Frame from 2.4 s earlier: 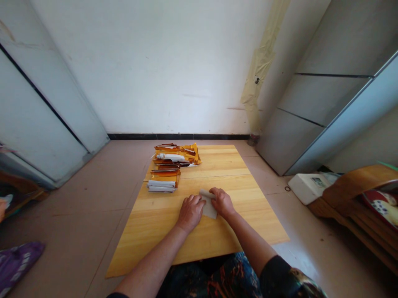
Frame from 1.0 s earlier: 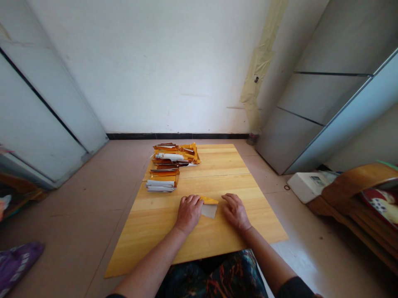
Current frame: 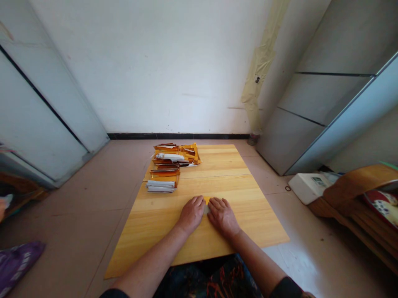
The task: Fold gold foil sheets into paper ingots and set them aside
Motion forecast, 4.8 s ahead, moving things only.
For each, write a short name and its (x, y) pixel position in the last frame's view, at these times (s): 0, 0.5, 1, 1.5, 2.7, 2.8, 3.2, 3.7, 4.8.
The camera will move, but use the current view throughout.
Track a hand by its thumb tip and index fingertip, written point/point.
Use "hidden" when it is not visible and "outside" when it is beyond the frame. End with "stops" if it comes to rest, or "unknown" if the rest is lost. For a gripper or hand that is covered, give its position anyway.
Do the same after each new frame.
left hand: (202, 205)/(206, 204) (202, 208)/(207, 203) (203, 210)/(208, 206) (206, 213)/(209, 210) (206, 213)/(207, 215) stops
right hand: (210, 213)/(207, 204) (218, 213)/(213, 206) (220, 208)/(212, 204) (216, 213)/(212, 208) (214, 216)/(212, 212) (215, 213)/(212, 212) (212, 208)/(213, 210) stops

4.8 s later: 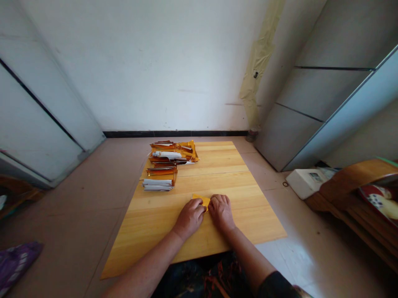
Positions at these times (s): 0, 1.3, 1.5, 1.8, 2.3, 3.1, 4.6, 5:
left hand: (203, 210)/(207, 211) (202, 207)/(205, 210) (202, 207)/(203, 208) (200, 209)/(204, 208) (196, 214)/(204, 211) (191, 211)/(201, 207) (188, 211)/(199, 208) (191, 213)/(199, 213)
right hand: (211, 203)/(210, 204) (211, 206)/(207, 207) (209, 211)/(206, 212) (206, 210)/(204, 210) (210, 211)/(205, 210) (204, 209)/(200, 204) stops

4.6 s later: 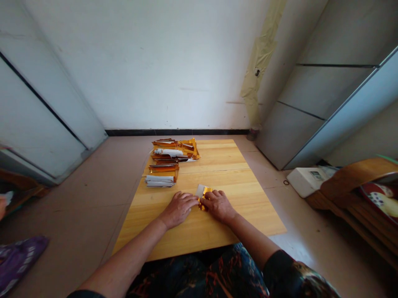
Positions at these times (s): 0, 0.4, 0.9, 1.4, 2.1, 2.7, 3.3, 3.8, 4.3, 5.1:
left hand: (189, 207)/(201, 204) (192, 209)/(201, 208) (201, 210)/(201, 211) (198, 210)/(200, 211) (199, 207)/(200, 208) (198, 206)/(198, 208) (192, 210)/(199, 209) (191, 209)/(199, 209) (190, 207)/(198, 208) (194, 209)/(202, 204)
right hand: (203, 206)/(200, 202) (203, 206)/(200, 202) (205, 205)/(201, 202) (206, 215)/(204, 207) (203, 206)/(202, 203) (203, 208)/(202, 206) (200, 205)/(201, 206) (203, 202)/(203, 205) (204, 202)/(204, 205) (204, 205)/(203, 207)

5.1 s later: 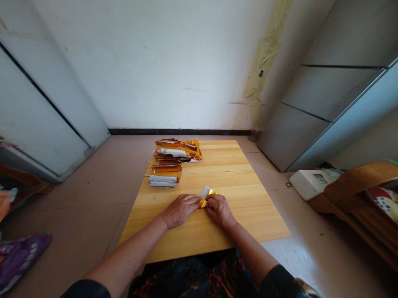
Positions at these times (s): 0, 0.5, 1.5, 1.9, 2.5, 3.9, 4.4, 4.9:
left hand: (196, 210)/(204, 205) (194, 211)/(203, 209) stops
right hand: (207, 206)/(206, 208) (207, 208)/(207, 210) (206, 203)/(206, 206) (207, 201)/(206, 204) (205, 200)/(205, 201) (204, 205)/(205, 200) (205, 207)/(202, 208) (205, 206)/(202, 207)

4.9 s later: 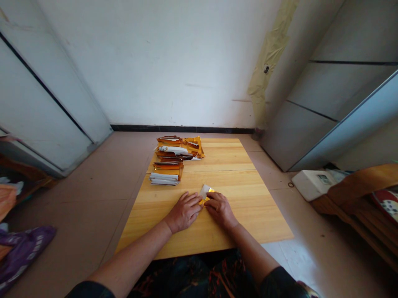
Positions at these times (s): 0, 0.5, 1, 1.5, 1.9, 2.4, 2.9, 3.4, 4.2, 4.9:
gold foil sheet with white backing: (205, 195) (205, 195) (204, 195) (207, 193) (208, 180) (207, 179) (207, 179) stops
left hand: (198, 212)/(203, 209) (196, 212)/(203, 210) (197, 211)/(203, 210) (201, 208)/(204, 206) (203, 186)/(205, 188) (199, 189)/(206, 185) (198, 190)/(205, 184) (204, 188)/(206, 184) (204, 188)/(207, 186) (205, 186)/(207, 187)
right hand: (207, 205)/(204, 205) (207, 205)/(203, 205) (208, 204)/(206, 204) (216, 201)/(209, 199) (212, 186)/(209, 187) (210, 184)/(209, 185) (214, 186)/(209, 183) (213, 186)/(209, 185) (211, 191)/(209, 191) (213, 191)/(211, 186)

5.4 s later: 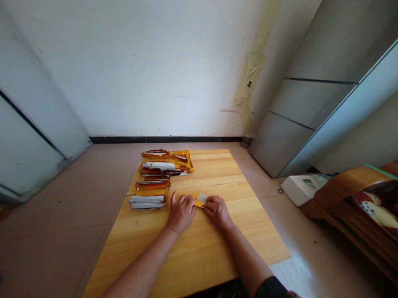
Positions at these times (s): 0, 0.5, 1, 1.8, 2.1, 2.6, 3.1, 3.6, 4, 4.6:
right hand: (204, 208)/(202, 208) (207, 206)/(205, 208) (204, 202)/(204, 203) (202, 202)/(204, 204) (203, 202)/(205, 204) (209, 202)/(206, 201) (204, 199)/(205, 198) (207, 204)/(206, 200) (212, 204)/(207, 199) (207, 205)/(201, 203)

